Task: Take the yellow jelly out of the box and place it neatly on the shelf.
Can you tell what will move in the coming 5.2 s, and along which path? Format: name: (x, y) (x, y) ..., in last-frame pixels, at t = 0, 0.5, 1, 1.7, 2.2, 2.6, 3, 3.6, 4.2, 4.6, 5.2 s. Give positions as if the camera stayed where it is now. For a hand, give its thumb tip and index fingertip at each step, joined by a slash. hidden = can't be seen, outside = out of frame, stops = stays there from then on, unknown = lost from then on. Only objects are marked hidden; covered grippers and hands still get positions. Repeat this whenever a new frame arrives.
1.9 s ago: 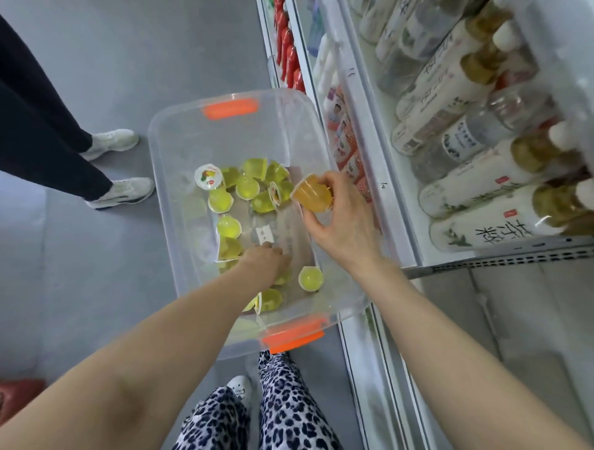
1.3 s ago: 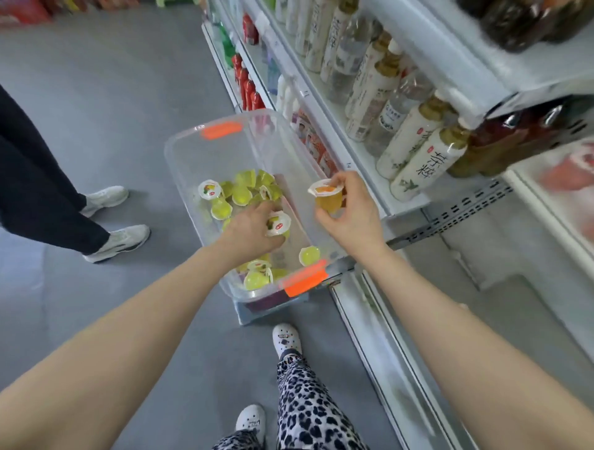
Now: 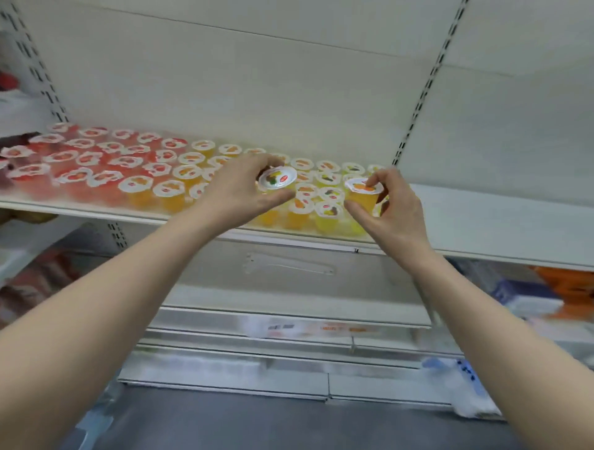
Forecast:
orange jelly cup: (363, 192) (435, 208) (462, 209) (447, 190) (413, 180) (401, 174) stops
yellow jelly cup: (278, 180) (375, 197) (401, 224) (390, 225) stops
left hand: (293, 193)/(283, 166) (389, 210)/(382, 181) (411, 234)/(406, 212) (416, 201)/(395, 195) (397, 179)/(387, 174) (391, 180)/(382, 174) (386, 169)/(378, 159) (223, 178)/(218, 161) outside outside outside
right hand: (347, 202)/(368, 188) (423, 215)/(440, 202) (451, 216)/(468, 205) (439, 196)/(452, 186) (410, 187)/(414, 176) (397, 182)/(402, 172) (410, 173)/(402, 155) (276, 182)/(269, 154) outside outside outside

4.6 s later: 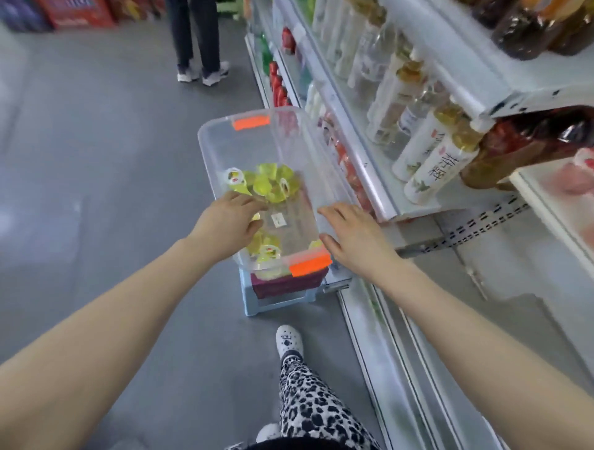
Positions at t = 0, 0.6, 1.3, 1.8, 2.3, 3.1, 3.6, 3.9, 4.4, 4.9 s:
yellow jelly cup: hidden (262, 235) (289, 174) (300, 164) (307, 160) (546, 337) hidden hidden hidden hidden
yellow jelly cup: hidden hidden hidden hidden (270, 204) (392, 255) outside hidden hidden hidden
left hand: (260, 220)/(266, 206) (252, 203)/(256, 201) (258, 203)/(259, 195) (255, 210)/(257, 206) (262, 196)/(266, 192) (385, 284)/(403, 244) outside unknown
right hand: (327, 238)/(324, 211) (283, 239)/(260, 240) (295, 188)/(298, 172) (300, 180)/(306, 164) (302, 173)/(305, 151) (497, 318)/(558, 317) unknown

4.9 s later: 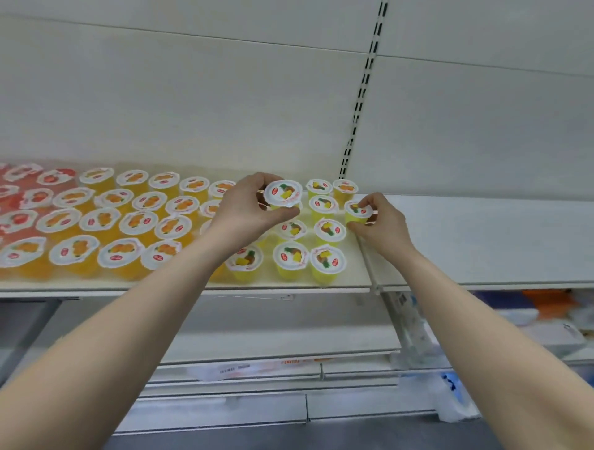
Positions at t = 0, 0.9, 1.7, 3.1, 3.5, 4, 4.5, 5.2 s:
yellow jelly cup: (283, 196) (362, 229) (357, 231) stops
left hand: (298, 207)/(284, 182) (375, 243)/(357, 213) (372, 223)/(348, 196) outside outside outside outside outside
right hand: (348, 224)/(359, 209) (398, 212)/(386, 183) (390, 196)/(376, 170) outside outside outside outside outside

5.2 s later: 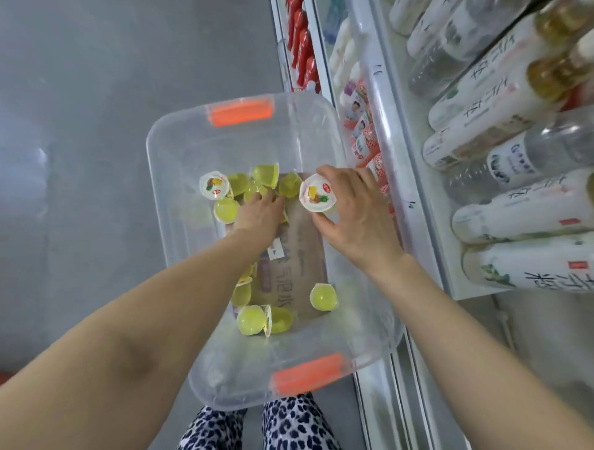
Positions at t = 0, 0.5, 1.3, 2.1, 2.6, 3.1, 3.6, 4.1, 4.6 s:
yellow jelly cup: (317, 194) (328, 189) outside hidden hidden hidden hidden hidden hidden
yellow jelly cup: (281, 215) (273, 224) outside hidden hidden hidden hidden hidden hidden
left hand: (278, 226)/(276, 201) (273, 240)/(267, 209) outside unknown
right hand: (313, 208)/(322, 173) (313, 209)/(332, 168) outside unknown

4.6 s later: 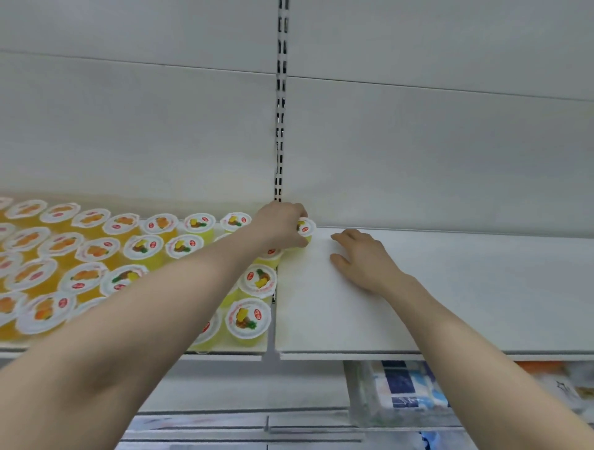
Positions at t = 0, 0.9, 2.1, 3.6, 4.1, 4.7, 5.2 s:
left hand: (305, 239)/(303, 216) (223, 212)/(221, 186) outside outside outside outside outside
right hand: (334, 254)/(334, 235) (302, 216)/(301, 197) outside outside outside outside outside

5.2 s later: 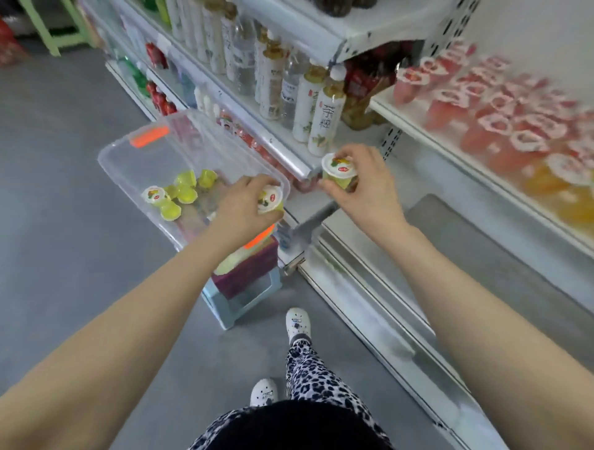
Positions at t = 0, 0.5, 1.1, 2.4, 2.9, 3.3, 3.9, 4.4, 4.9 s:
yellow jelly cup: (340, 170) outside outside outside outside outside hidden hidden hidden
yellow jelly cup: (269, 199) (500, 264) outside outside outside outside outside hidden hidden
left hand: (279, 215)/(275, 185) (513, 303)/(515, 245) outside outside outside outside outside outside (371, 300)/(353, 269)
right hand: (322, 184)/(338, 160) outside outside outside outside outside outside outside (447, 301)/(436, 258)

